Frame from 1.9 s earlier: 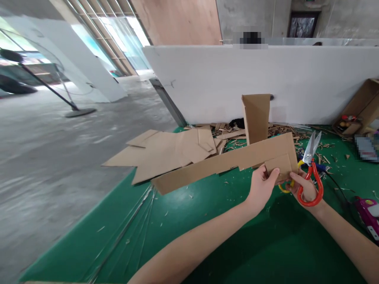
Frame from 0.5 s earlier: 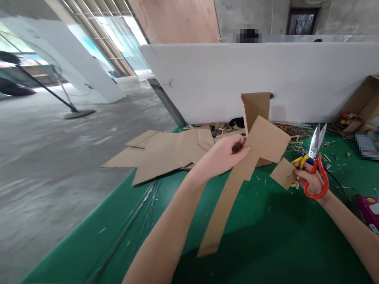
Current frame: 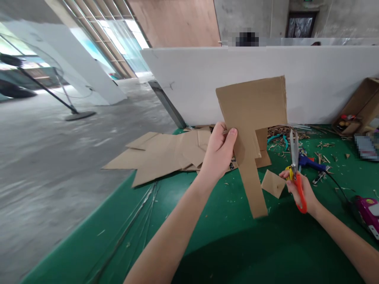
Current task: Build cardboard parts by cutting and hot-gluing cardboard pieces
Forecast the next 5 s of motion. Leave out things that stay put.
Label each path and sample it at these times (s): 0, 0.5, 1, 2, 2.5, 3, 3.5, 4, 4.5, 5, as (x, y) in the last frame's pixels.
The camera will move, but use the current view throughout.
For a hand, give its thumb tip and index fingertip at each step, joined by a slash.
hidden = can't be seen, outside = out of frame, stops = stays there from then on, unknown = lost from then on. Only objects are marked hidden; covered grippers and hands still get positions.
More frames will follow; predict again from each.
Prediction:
scissors with red and yellow handles: (296, 171) (284, 178) (287, 178) (290, 181) (288, 181) (287, 180) (289, 183) stops
long L-shaped cardboard strip: (248, 158) (267, 170) (275, 181) (278, 185) (277, 186) (275, 186) (275, 189) (276, 189) (274, 189) (276, 193)
small marked cardboard square: (273, 184) (259, 191) hidden hidden hidden hidden hidden hidden hidden hidden
left hand: (237, 128)/(237, 131) (255, 143)/(257, 147) (262, 149)/(263, 153) (266, 153)/(266, 155) (266, 152)/(264, 158) (267, 148)/(268, 153) (270, 152)/(263, 161) (270, 153)/(263, 164) (269, 152)/(261, 163) (273, 156)/(264, 166)
right hand: (285, 180)/(284, 179) (275, 186)/(275, 186) (279, 184)/(278, 189) (284, 184)/(286, 198) (282, 185)/(286, 199) (280, 187)/(284, 197) (282, 188)/(286, 200) (281, 187)/(289, 202) stops

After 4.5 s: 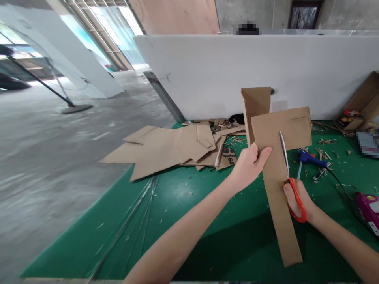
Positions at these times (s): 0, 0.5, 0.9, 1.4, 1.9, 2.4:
long L-shaped cardboard strip: (275, 185) (277, 189) (277, 190) (278, 192) (278, 194) (277, 196)
left hand: (271, 147)/(262, 159) (275, 152)/(265, 162) (274, 152)/(264, 162) (275, 154)/(262, 164) (276, 153)/(264, 165) (276, 153)/(268, 165)

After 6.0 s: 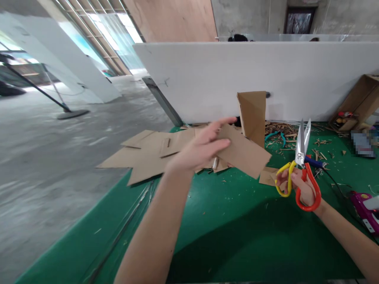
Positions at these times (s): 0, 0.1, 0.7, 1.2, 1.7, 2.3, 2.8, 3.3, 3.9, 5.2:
scissors with red and yellow handles: (300, 165) (302, 164) (313, 162) (303, 160) (303, 162) (302, 162) (301, 165) (302, 163) (301, 163) (287, 169)
small marked cardboard square: (268, 176) (268, 176) (269, 177) (268, 165) (272, 168) (268, 168) (275, 170) (275, 171) (266, 148) (267, 141)
short rectangular cardboard piece: (244, 152) (267, 160) (291, 154) (285, 166) (287, 169) (284, 170) (288, 170) (289, 169) (282, 143) (279, 135)
right hand: (291, 173)/(284, 178) (289, 172)/(284, 173) (301, 157)/(302, 161) (289, 164)/(287, 164) (287, 167)/(283, 165) (287, 168)/(283, 167) (286, 167)/(283, 164) (286, 167)/(284, 164) (292, 172)/(285, 171) (282, 176)/(283, 183)

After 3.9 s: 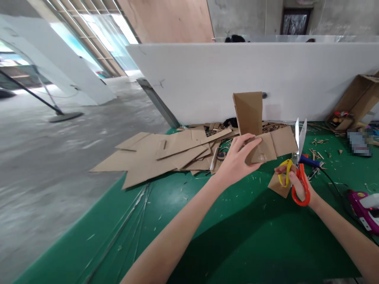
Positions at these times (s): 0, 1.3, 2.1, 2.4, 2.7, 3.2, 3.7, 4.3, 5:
scissors with red and yellow handles: (297, 163) (284, 169) (285, 170) (285, 171) (285, 171) (286, 172) (285, 171) (287, 171) (289, 167)
short rectangular cardboard piece: (278, 144) (274, 136) (273, 137) (273, 137) (275, 140) (277, 141) (275, 143) (277, 145) (268, 148)
left hand: (259, 160)/(263, 140) (257, 154)/(259, 130) (257, 154)/(257, 131) (257, 155)/(257, 131) (258, 157)/(259, 135) (260, 158)/(261, 135) (260, 160)/(261, 137) stops
right hand: (289, 172)/(282, 171) (279, 177)/(280, 183) (279, 177)/(284, 187) (279, 178)/(283, 185) (279, 185)/(278, 181) (280, 177)/(288, 189) (279, 181)/(278, 184) (280, 177)/(289, 188) (282, 170)/(291, 184)

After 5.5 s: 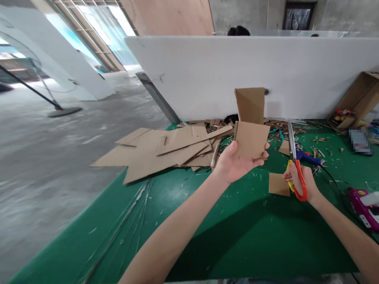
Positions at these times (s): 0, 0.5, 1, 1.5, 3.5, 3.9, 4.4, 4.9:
scissors with red and yellow handles: (295, 162) (297, 160) (305, 157) (301, 158) (272, 176) (272, 175) (304, 154) (304, 155)
small marked cardboard square: (256, 167) (251, 179) stops
small plain cardboard square: (279, 185) (279, 185) (279, 185) (280, 186) (279, 194) (279, 192) (291, 175) (292, 172)
short rectangular cardboard piece: (251, 141) (251, 180) (255, 181) (252, 178) stops
wide cardboard panel with a pointed corner: hidden hidden hidden (195, 150) (193, 151) (192, 140) (187, 128) (176, 108)
slim silver utility knife: (214, 155) (214, 155) (214, 155) (214, 155) (214, 155) (215, 154) (223, 169) (229, 165)
left hand: (236, 136)/(265, 135) (243, 188)/(259, 165) (256, 194)/(260, 173) (280, 198)/(281, 171) (190, 159)/(184, 149) (179, 143)/(197, 132) (169, 145)/(206, 121) (198, 126)/(180, 98)
right hand: (288, 162)/(286, 177) (293, 160)/(290, 172) (300, 156)/(295, 169) (293, 160)/(291, 170) (270, 195)/(279, 179) (273, 193)/(280, 181) (287, 171)/(293, 165) (293, 163)/(289, 166)

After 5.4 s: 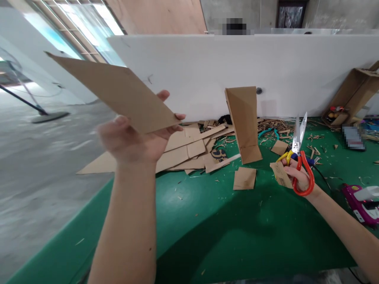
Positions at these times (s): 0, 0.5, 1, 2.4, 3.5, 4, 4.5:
wide cardboard panel with a pointed corner: (124, 93) (154, 94) (261, 168) (280, 180) (272, 171) (272, 175) (275, 179)
slim silver utility knife: (224, 163) (186, 189) stops
left hand: (136, 117)/(155, 89) (170, 133)/(172, 96) (267, 186)/(271, 151) (270, 187)/(284, 166) (264, 166)/(264, 156) (264, 164)/(266, 156) (267, 165)/(268, 162)
right hand: (283, 167)/(284, 165) (277, 174)/(281, 170) (281, 168)/(283, 165) (278, 166)/(281, 159) (274, 170)/(279, 161) (272, 176)/(275, 162) unknown

